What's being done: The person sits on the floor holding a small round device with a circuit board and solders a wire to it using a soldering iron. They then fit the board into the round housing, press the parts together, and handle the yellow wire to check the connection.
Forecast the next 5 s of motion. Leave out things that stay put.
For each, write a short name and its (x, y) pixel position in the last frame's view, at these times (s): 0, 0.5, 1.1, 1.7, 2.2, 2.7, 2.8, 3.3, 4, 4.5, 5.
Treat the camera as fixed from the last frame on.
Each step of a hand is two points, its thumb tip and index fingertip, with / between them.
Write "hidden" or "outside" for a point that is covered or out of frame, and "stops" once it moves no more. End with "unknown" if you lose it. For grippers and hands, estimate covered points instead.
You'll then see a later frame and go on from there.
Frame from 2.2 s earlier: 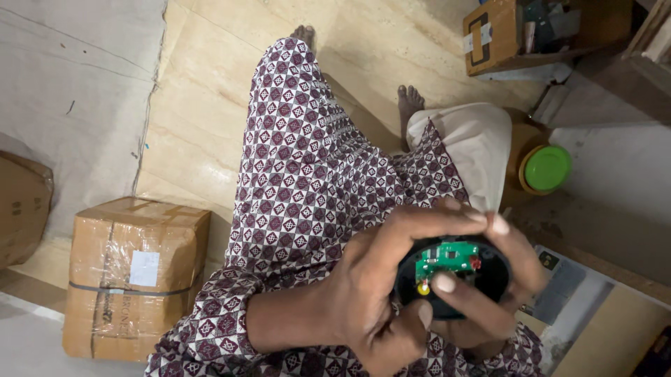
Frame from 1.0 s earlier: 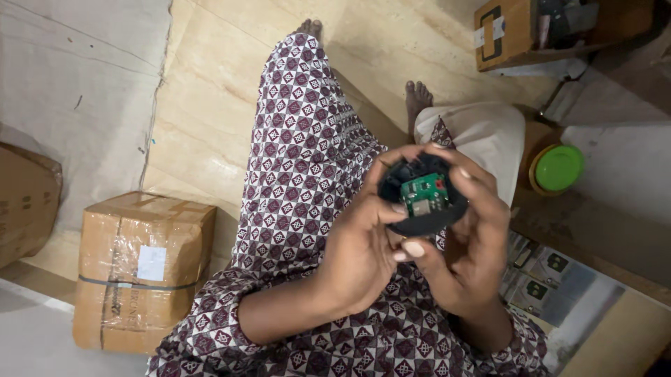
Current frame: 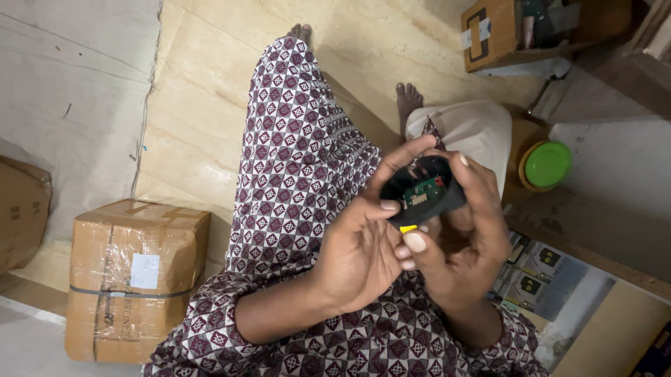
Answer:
round black housing with green circuit board: (423, 192) (424, 191) (425, 204) (431, 199) (427, 208) (420, 256) (423, 263) (426, 272) (425, 278) (425, 277) (430, 267)
small yellow connector with wires: (408, 228) (411, 227) (407, 241) (421, 226) (425, 247) hidden hidden hidden (413, 301) (412, 299) (428, 287)
left hand: (388, 207)/(427, 145) (393, 213)/(428, 142) (400, 223)/(435, 159) (404, 192)/(437, 165) (426, 219)/(443, 173) (412, 252)/(451, 234) (417, 251)/(452, 239) (406, 288)/(460, 231) (389, 347)/(462, 232) (378, 356)/(453, 232) (385, 359)/(430, 212)
right hand: (408, 229)/(456, 165) (409, 230)/(453, 163) (396, 230)/(451, 179) (433, 228)/(462, 186) (402, 252)/(442, 220) (413, 280)/(425, 278) (421, 285)/(431, 282) (419, 304)/(433, 296) (417, 308)/(441, 299) (416, 319)/(447, 316) (411, 274)/(444, 280)

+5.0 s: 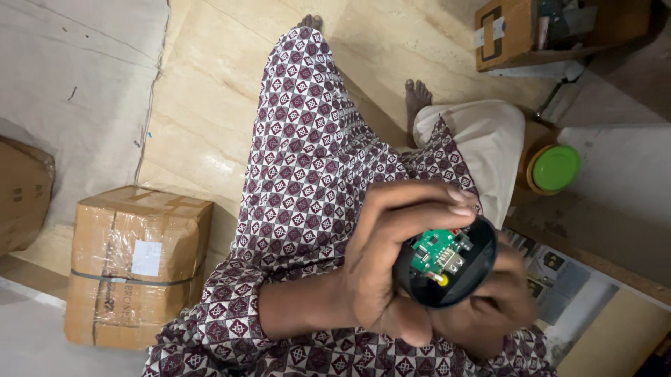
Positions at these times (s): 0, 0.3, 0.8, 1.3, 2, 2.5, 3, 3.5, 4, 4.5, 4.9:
round black housing with green circuit board: (446, 260) (453, 257) (457, 267) (455, 269) stops
small yellow connector with wires: (442, 280) (451, 280) (455, 285) (452, 285) (465, 291) (474, 295) stops
left hand: (407, 347)/(450, 203) (455, 357)/(452, 206) (465, 365)/(471, 226) (461, 363)/(472, 230) (464, 357)/(466, 230) (461, 356)/(468, 227) (466, 357)/(470, 234) (466, 355)/(468, 232) (464, 356)/(470, 241) stops
right hand: (422, 268)/(456, 275) (442, 269)/(451, 248) (441, 277)/(446, 270) (437, 286)/(446, 280) (461, 298)/(487, 283) (455, 291)/(490, 280) (459, 296)/(491, 286) stops

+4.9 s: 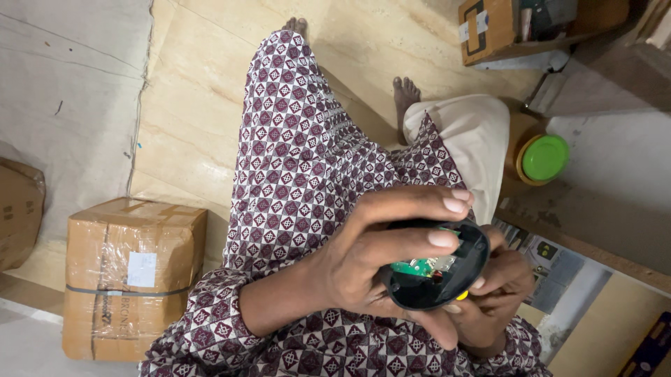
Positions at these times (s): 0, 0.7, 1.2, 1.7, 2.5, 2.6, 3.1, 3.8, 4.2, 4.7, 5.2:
round black housing with green circuit board: (436, 264) (379, 179) (398, 223) (400, 228) (405, 232) (402, 230) (401, 230) (401, 239) (394, 233) (390, 233) (379, 240)
small yellow connector with wires: (461, 295) (465, 277) (450, 262) (444, 258) (446, 256) (445, 258) (451, 256) (444, 253) (449, 257) (449, 257) (445, 266)
left hand: (450, 350)/(442, 239) (396, 209)/(382, 173) (423, 247)/(423, 239) (429, 247)/(429, 243) (424, 250)/(427, 243) (426, 251)/(427, 241) (432, 245)/(435, 239) (433, 240)/(438, 238) (424, 236)/(433, 234) (427, 255)/(429, 247) (422, 258)/(429, 250)
right hand: (446, 294)/(475, 285) (457, 288)/(486, 272) (429, 261)/(470, 264) (427, 260)/(460, 259) (431, 256)/(459, 257) (430, 258)/(460, 258) (435, 260)/(466, 256) (429, 249)/(458, 252) (443, 263)/(460, 253) (445, 267)/(460, 256) (441, 271)/(456, 260)

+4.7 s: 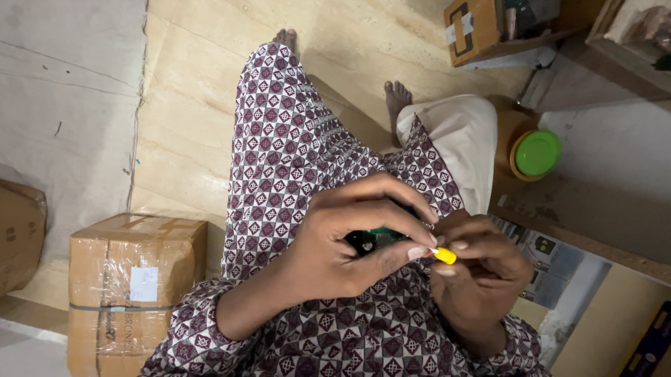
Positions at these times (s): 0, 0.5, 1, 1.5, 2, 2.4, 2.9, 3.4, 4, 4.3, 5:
round black housing with green circuit board: (383, 235) (373, 242) (375, 249) (375, 241) (372, 253) hidden hidden hidden (387, 254) (382, 249) (386, 233)
small yellow connector with wires: (445, 256) (440, 265) (445, 270) (444, 275) (446, 274) (455, 278) (442, 270) (451, 268) (446, 270) (440, 267) (435, 244)
left hand: (420, 254)/(422, 246) (417, 258)/(422, 249) (424, 269)/(429, 260) (407, 262)/(413, 257) (423, 278)/(424, 272) (436, 275)/(439, 263) (432, 260)/(431, 254) (435, 258)/(444, 235) (434, 267)/(436, 253) (428, 264)/(430, 252) (429, 241)/(429, 232)
right hand: (441, 266)/(456, 254) (437, 269)/(452, 258) (443, 275)/(457, 260) (441, 278)/(460, 265) (448, 279)/(454, 263) (450, 278)/(467, 265) (441, 272)/(456, 261) (440, 268)/(463, 269) (429, 263)/(462, 266) (423, 264)/(457, 259) (428, 249)/(447, 223)

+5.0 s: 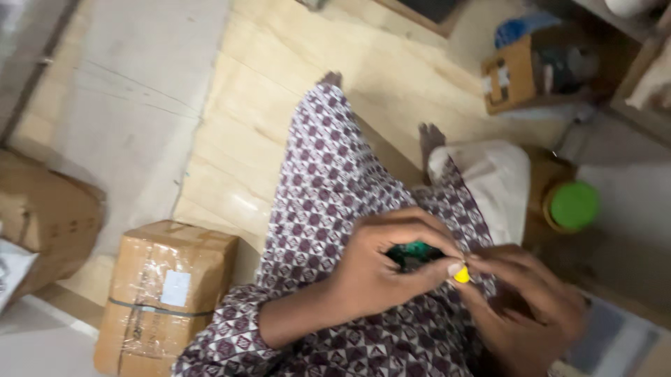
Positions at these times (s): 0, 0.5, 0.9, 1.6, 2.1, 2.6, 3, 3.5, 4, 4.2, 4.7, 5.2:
round black housing with green circuit board: (414, 254) (413, 229) (410, 210) (417, 215) (419, 212) (403, 209) (409, 210) (420, 215) (414, 212) (418, 207) (398, 190) (405, 195)
small yellow connector with wires: (461, 274) (460, 230) (458, 197) (458, 190) (463, 192) (446, 201) (451, 205) (464, 215) (457, 252) (450, 247) (461, 238) (459, 231)
left hand: (456, 266)/(457, 257) (445, 241)/(444, 233) (436, 219)/(437, 210) (453, 209)/(453, 202) (456, 206)/(457, 199) (437, 209)/(435, 200) (444, 209)/(442, 202) (453, 211)/(456, 194) (399, 197)/(429, 171) (401, 193)/(428, 172) (369, 173)/(389, 141) (370, 179)/(394, 142)
right hand: (454, 279)/(474, 254) (453, 233)/(456, 207) (428, 200)/(419, 178) (436, 192)/(437, 170) (452, 188)/(466, 171) (423, 199)/(426, 184) (424, 204)/(428, 188) (462, 221)/(472, 200) (446, 258)/(463, 236) (442, 252)/(455, 232) (453, 241)/(465, 224) (448, 238)/(460, 218)

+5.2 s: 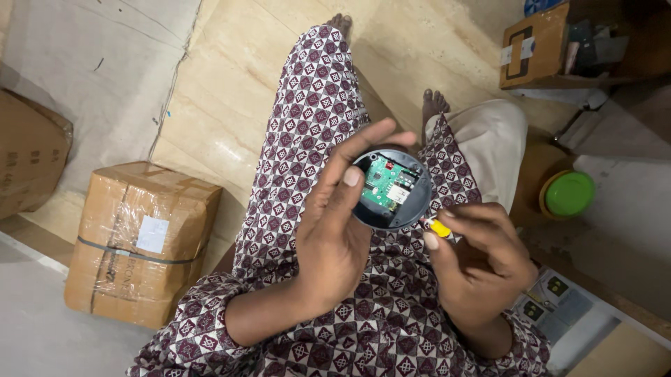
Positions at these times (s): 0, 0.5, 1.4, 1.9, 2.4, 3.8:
round black housing with green circuit board: (390, 188) (406, 196) (413, 202) (411, 202) (413, 202) (405, 199)
small yellow connector with wires: (439, 227) (433, 229) (429, 224) (426, 220) (427, 221) (446, 225)
left hand: (354, 167)/(387, 125) (368, 178)/(404, 140) (402, 195)/(417, 165) (397, 196)/(418, 171) (399, 191)/(419, 172) (397, 186)/(410, 146)
right hand: (427, 232)/(443, 214) (421, 233)/(438, 216) (427, 231)/(436, 221) (438, 232)/(439, 219) (446, 226)/(439, 215) (453, 232)/(452, 221)

